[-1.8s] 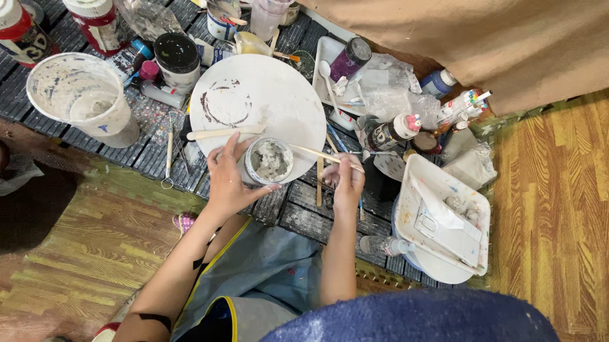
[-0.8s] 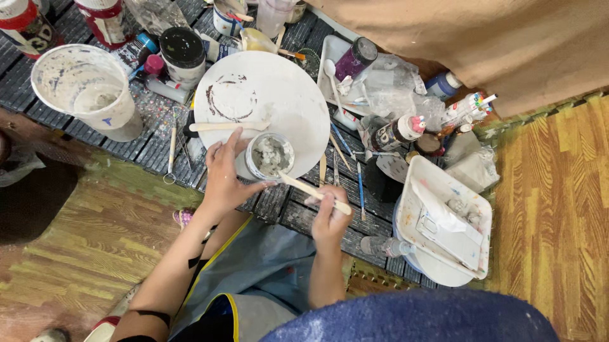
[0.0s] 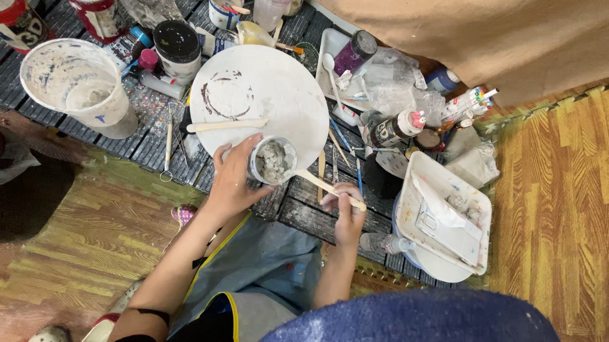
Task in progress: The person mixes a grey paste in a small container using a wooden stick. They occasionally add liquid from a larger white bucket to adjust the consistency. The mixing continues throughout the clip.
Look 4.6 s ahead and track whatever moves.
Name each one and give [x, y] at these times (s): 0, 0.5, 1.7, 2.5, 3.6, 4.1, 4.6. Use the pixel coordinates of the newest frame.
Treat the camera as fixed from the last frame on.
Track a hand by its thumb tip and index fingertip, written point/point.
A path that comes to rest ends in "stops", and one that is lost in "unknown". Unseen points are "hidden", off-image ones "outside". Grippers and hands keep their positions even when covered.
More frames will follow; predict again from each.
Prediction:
small container of grey paste: [273, 161] [286, 167] [296, 163] [298, 161] [282, 156] [279, 155] [277, 145]
wooden mixing stick: [327, 188] [345, 181] [333, 178] [329, 182] [308, 157] [322, 153] [313, 146]
left hand: [273, 188]/[257, 137] [274, 193]/[281, 143] [283, 188]/[293, 141] [284, 186]/[289, 140] [280, 182]/[269, 130] [279, 182]/[266, 129] [270, 175]/[245, 129]
right hand: [345, 195]/[338, 193] [353, 183]/[356, 181] [342, 168]/[336, 176] [343, 174]/[332, 180] [313, 161]/[312, 158] [330, 148]/[323, 153] [312, 149]/[312, 142]

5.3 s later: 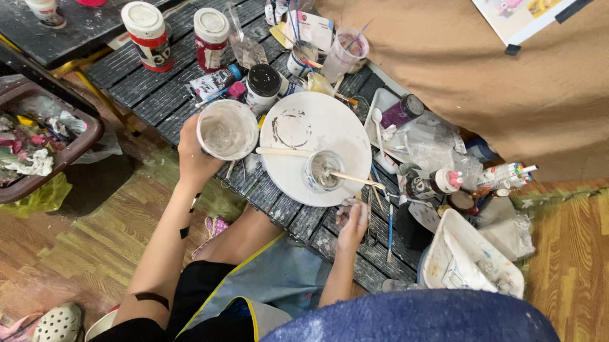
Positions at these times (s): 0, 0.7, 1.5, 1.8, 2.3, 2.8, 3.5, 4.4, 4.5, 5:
wooden mixing stick: [356, 180] [356, 180] [352, 179] [351, 180] [359, 181] [356, 185] [362, 188] [353, 181] [351, 182] [339, 185]
large paint-stained white plastic cup: [226, 131] [280, 143] [303, 137] [304, 138] [310, 138] [312, 139] [314, 145] [195, 115] [196, 113] [206, 107]
left hand: [233, 146]/[207, 115] [263, 157]/[267, 113] [288, 149]/[308, 114] [286, 137]/[313, 115] [288, 135]/[318, 117] [290, 136]/[319, 118] [288, 150]/[318, 119] [218, 133]/[188, 106] [220, 132]/[175, 105] [324, 194]/[302, 144]
right hand: [356, 205]/[349, 203] [343, 203]/[340, 199] [357, 182]/[353, 177] [356, 182]/[352, 179] [368, 185]/[363, 182] [373, 188]/[364, 188] [383, 185]/[373, 187] [362, 178]/[357, 179] [361, 179]/[357, 181] [353, 183]/[346, 184]

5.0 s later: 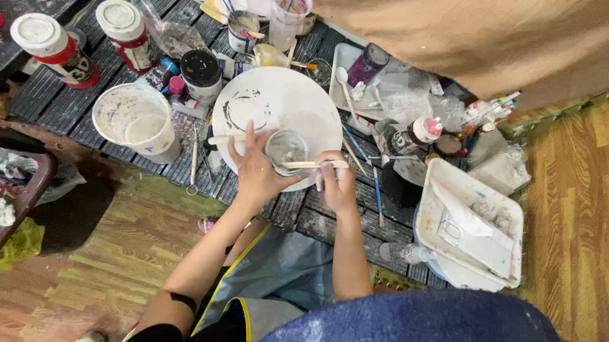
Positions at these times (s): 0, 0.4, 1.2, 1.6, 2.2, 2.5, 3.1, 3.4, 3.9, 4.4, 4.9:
small container of grey paste: [286, 153] [289, 157] [291, 163] [289, 159] [293, 167] [291, 164] stops
wooden mixing stick: [314, 164] [313, 146] [308, 166] [308, 183] [316, 172] [323, 180] [321, 174] [324, 170] [325, 179] [335, 181] [322, 176]
left hand: [302, 177]/[264, 130] [299, 178]/[256, 128] [299, 183]/[276, 137] [301, 180]/[266, 134] [301, 185]/[274, 137] [301, 181]/[272, 135] [302, 180]/[270, 137] [300, 182]/[270, 137] [304, 183]/[278, 137] stops
right hand: [327, 160]/[321, 161] [321, 140]/[317, 141] [312, 163]/[312, 160] [314, 178]/[312, 182] [323, 179]/[324, 177] [335, 172]/[326, 178] [340, 177]/[329, 178] [339, 169]/[327, 171] [340, 178]/[329, 180] [345, 175]/[337, 176] [332, 170]/[325, 175]

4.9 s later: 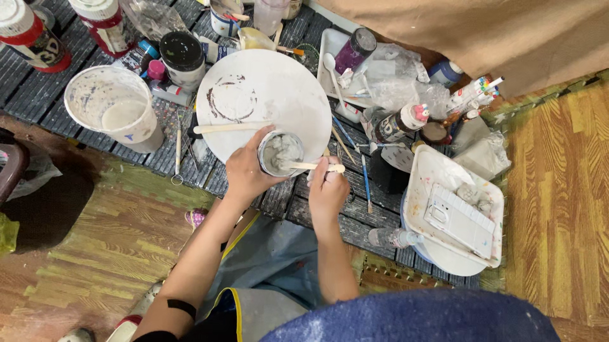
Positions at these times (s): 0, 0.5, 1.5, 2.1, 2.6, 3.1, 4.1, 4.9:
wooden mixing stick: [313, 166] [304, 158] [317, 167] [305, 154] [316, 150] [328, 154] [336, 171] [342, 180]
left hand: [291, 174]/[269, 127] [291, 175]/[268, 127] [292, 174]/[266, 126] [292, 174]/[255, 129] [291, 178]/[254, 127] [293, 178]/[252, 128] [291, 180]/[262, 133] [292, 182]/[271, 134]
right hand: [323, 159]/[316, 165] [306, 169]/[306, 163] [332, 163]/[324, 165] [321, 144]/[318, 148] [327, 150]/[323, 148] [342, 158]/[344, 152] [357, 167]/[348, 166] [355, 178]/[363, 177]

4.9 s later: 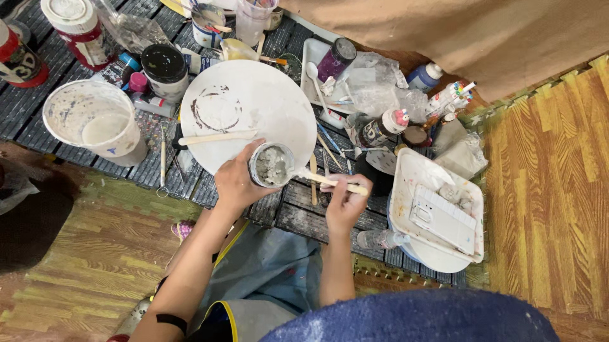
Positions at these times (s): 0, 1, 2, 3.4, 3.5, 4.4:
wooden mixing stick: [330, 181] [338, 180] [329, 172] [311, 168] [312, 170] [319, 172]
left hand: [282, 186]/[259, 140] [281, 185]/[256, 137] [284, 178]/[244, 134] [284, 175]/[241, 132] [284, 176]/[241, 132] [284, 184]/[248, 131]
right hand: [343, 180]/[350, 178] [361, 177]/[361, 181] [353, 180]/[352, 175] [339, 178]/[329, 175] [340, 179]/[329, 177] [348, 180]/[345, 175]

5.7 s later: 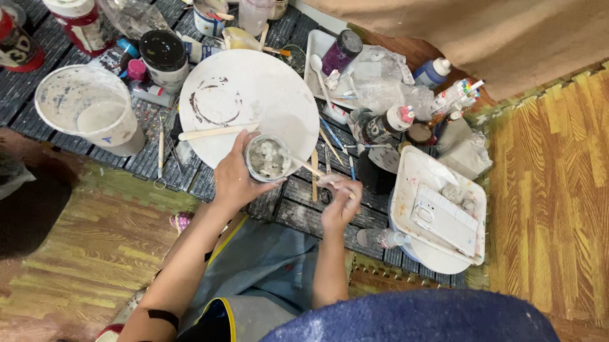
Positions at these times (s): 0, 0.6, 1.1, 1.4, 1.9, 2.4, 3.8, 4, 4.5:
small container of grey paste: [267, 158] [271, 163] [277, 168] [280, 167] [282, 171] [278, 166] stops
wooden mixing stick: [318, 174] [323, 182] [308, 172] [308, 178] [299, 182] [294, 182] [300, 185] [311, 170] [296, 186]
left hand: [280, 181]/[242, 130] [278, 187]/[254, 137] [280, 187]/[263, 145] [277, 188]/[266, 145] [285, 187]/[265, 144] [281, 187]/[257, 137] [278, 190]/[257, 136] [278, 189]/[261, 139] [279, 189]/[257, 135]
right hand: [346, 190]/[338, 186] [349, 188]/[340, 186] [322, 182]/[321, 186] [330, 170]/[323, 175] [333, 176]/[319, 179] [315, 193]/[308, 189] [323, 186]/[313, 189] [336, 178]/[325, 177] [332, 183]/[314, 192]

